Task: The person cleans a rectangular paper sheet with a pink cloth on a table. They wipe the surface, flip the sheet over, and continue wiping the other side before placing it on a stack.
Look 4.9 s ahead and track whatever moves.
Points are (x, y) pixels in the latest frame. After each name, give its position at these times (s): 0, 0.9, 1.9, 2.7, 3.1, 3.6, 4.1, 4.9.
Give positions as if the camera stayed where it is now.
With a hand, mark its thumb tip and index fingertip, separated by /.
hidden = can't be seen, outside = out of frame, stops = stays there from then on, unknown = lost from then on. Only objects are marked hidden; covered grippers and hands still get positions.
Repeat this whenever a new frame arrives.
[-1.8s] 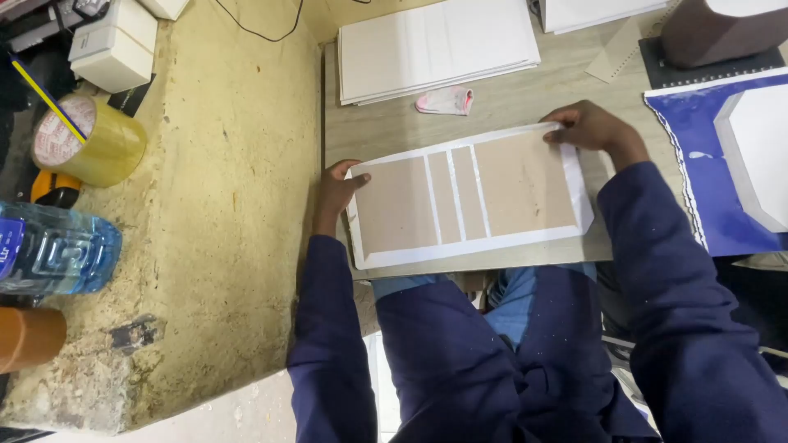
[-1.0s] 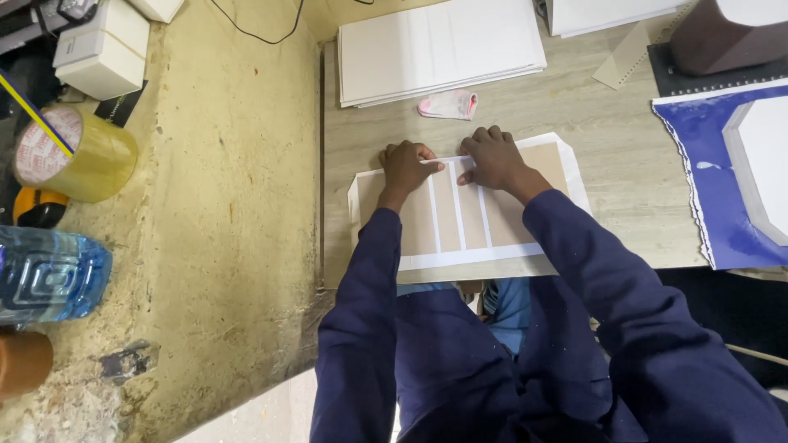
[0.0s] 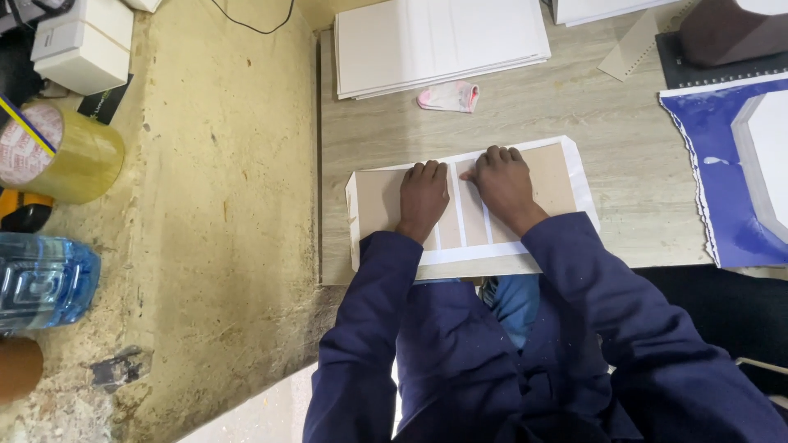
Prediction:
pink and white cloth: (448, 97) (448, 97) (448, 97) (448, 97) (448, 97) (463, 143) (460, 148) (466, 137)
left hand: (442, 177)/(442, 171) (439, 173)/(436, 163) (420, 176)/(408, 163) (408, 184)/(382, 172) (402, 183)/(383, 160) (399, 183)/(394, 171) (397, 183)/(392, 172) (392, 183)/(388, 167)
right hand: (466, 171)/(483, 163) (461, 171)/(459, 155) (465, 172)/(491, 165) (484, 167)/(513, 172) (492, 150)/(507, 151) (479, 147)/(478, 141) (478, 151)/(478, 149) (479, 149)/(488, 142)

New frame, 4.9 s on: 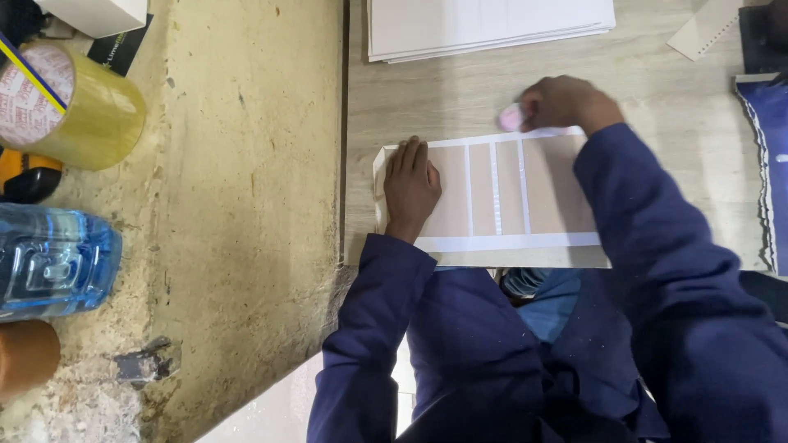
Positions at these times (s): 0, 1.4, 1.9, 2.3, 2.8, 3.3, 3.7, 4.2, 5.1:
white paper-covered cardboard sheet: (505, 192) (506, 189) (484, 261) (475, 250) (477, 257) (475, 261) (476, 261) (478, 263) (487, 258)
pink and white cloth: (515, 116) (599, 84) stops
left hand: (426, 161)/(424, 144) (488, 281)/(485, 298) (369, 234)/(359, 230) (403, 151)/(405, 150) (390, 175)/(386, 168) (384, 182)/(388, 173) (385, 185)/(389, 174) (383, 192)/(391, 179) (401, 163)/(406, 158)
right hand: (524, 130)/(534, 122) (501, 157)/(503, 119) (504, 229)/(527, 205) (545, 208)/(542, 196) (514, 138)/(515, 132) (531, 142)/(522, 140) (528, 141)/(525, 151) (526, 140)/(523, 150) (537, 133)/(520, 138)

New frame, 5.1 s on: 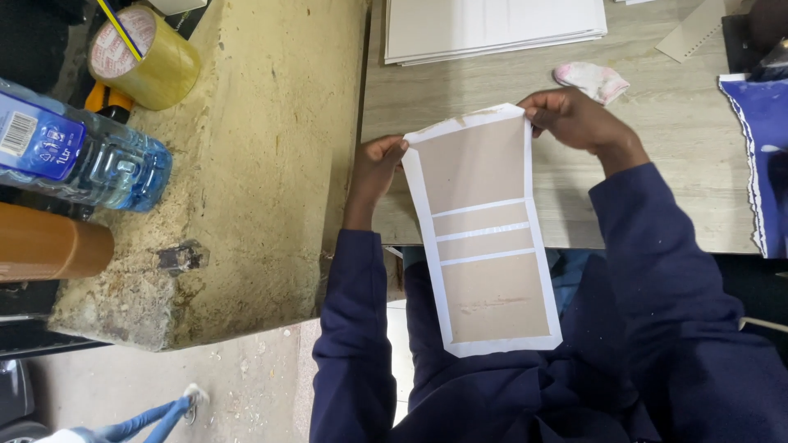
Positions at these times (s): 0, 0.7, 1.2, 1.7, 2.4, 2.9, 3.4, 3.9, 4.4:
white paper-covered cardboard sheet: (483, 231) (488, 226) (490, 231) (493, 229) (494, 231) (494, 228) (495, 233) (494, 233) (481, 214)
pink and white cloth: (592, 81) (592, 81) (592, 81) (592, 81) (592, 81) (460, 129) (525, 125) (584, 104) (584, 104)
left hand: (406, 141)/(411, 139) (430, 136)/(432, 131) (439, 162)/(438, 151) (440, 160)/(443, 147) (452, 156)/(451, 137) (457, 154)/(457, 141) (453, 158)/(455, 151) (434, 148)/(436, 136) (406, 148)/(407, 143)
right hand: (528, 116)/(514, 121) (439, 157)/(448, 128) (450, 159)/(450, 151) (453, 163)/(484, 128) (484, 148)/(493, 150) (461, 128)/(463, 125) (539, 124)/(536, 125) (447, 319)/(445, 318) (615, 161)/(599, 155)

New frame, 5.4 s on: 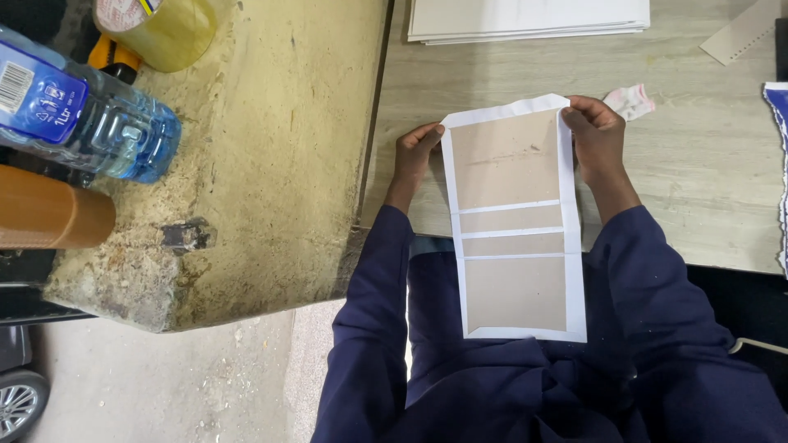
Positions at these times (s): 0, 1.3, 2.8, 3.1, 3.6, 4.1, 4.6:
left hand: (443, 127)/(444, 120) (446, 121)/(447, 118) (454, 125)/(453, 126) (454, 137)/(458, 135) (463, 142)/(466, 137) (473, 159)/(475, 138) (467, 163)/(474, 148)
right hand: (563, 111)/(562, 102) (564, 106)/(570, 116) (561, 112)/(555, 117) (563, 127)/(557, 127) (477, 166)/(485, 134) (479, 174)/(485, 160) (485, 169)/(519, 148)

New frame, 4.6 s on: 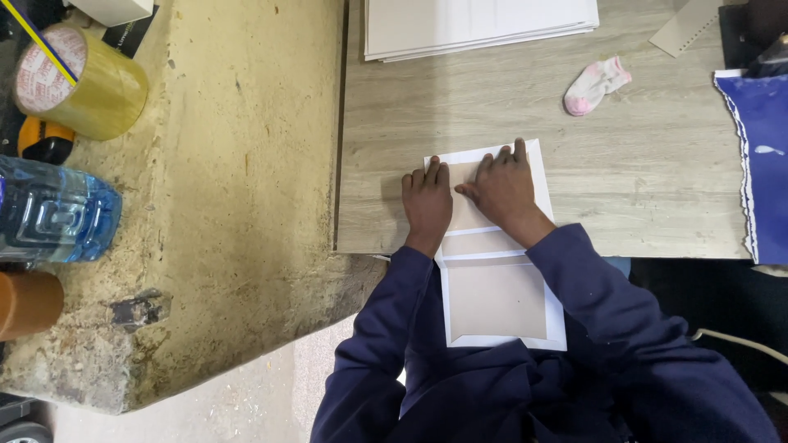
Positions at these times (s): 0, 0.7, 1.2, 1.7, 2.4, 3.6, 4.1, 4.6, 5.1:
white paper-covered cardboard sheet: (495, 242) (496, 245) (494, 246) (493, 245) (496, 248) (507, 150) (500, 150) stops
pink and white cloth: (596, 86) (597, 78) (455, 132) (445, 131) (623, 133) (663, 142) (550, 167) (515, 121) (530, 177)
left hand: (438, 179)/(444, 165) (433, 182)/(443, 161) (438, 173)/(444, 165) (441, 180)/(448, 173) (415, 236)/(411, 273) (513, 228)/(502, 200) (455, 173)/(429, 150) stops
right hand: (457, 186)/(488, 161) (577, 101)/(573, 84) (446, 163)/(452, 160) (438, 156)/(443, 157) (599, 147)/(608, 151) (675, 151)/(675, 145) (534, 200)/(530, 191) (514, 128)/(511, 132) (525, 191)/(518, 196)

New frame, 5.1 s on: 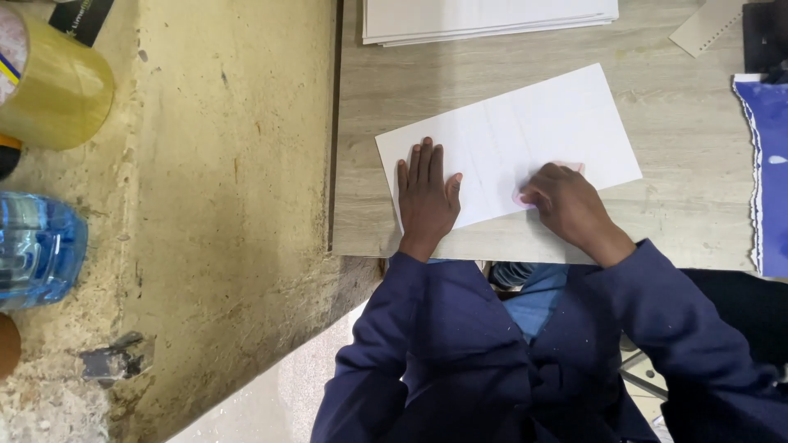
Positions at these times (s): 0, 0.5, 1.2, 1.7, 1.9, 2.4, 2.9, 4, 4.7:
pink and white cloth: (542, 183) (488, 100) (490, 167) (454, 167) (476, 137) (467, 112) (477, 155) (498, 129) (592, 93)
left hand: (460, 175)/(440, 148) (456, 175)/(438, 149) (445, 171)/(426, 148) (424, 175)/(429, 159) (415, 179)/(426, 162) (400, 178)/(400, 152) (419, 171)/(399, 147) stops
right hand: (534, 197)/(526, 202) (484, 102)/(479, 108) (481, 178)/(476, 183) (446, 182)/(444, 183) (468, 142)/(473, 140) (466, 105)/(479, 112) (473, 148)/(489, 150) (467, 138)/(475, 127) (587, 85)/(615, 102)

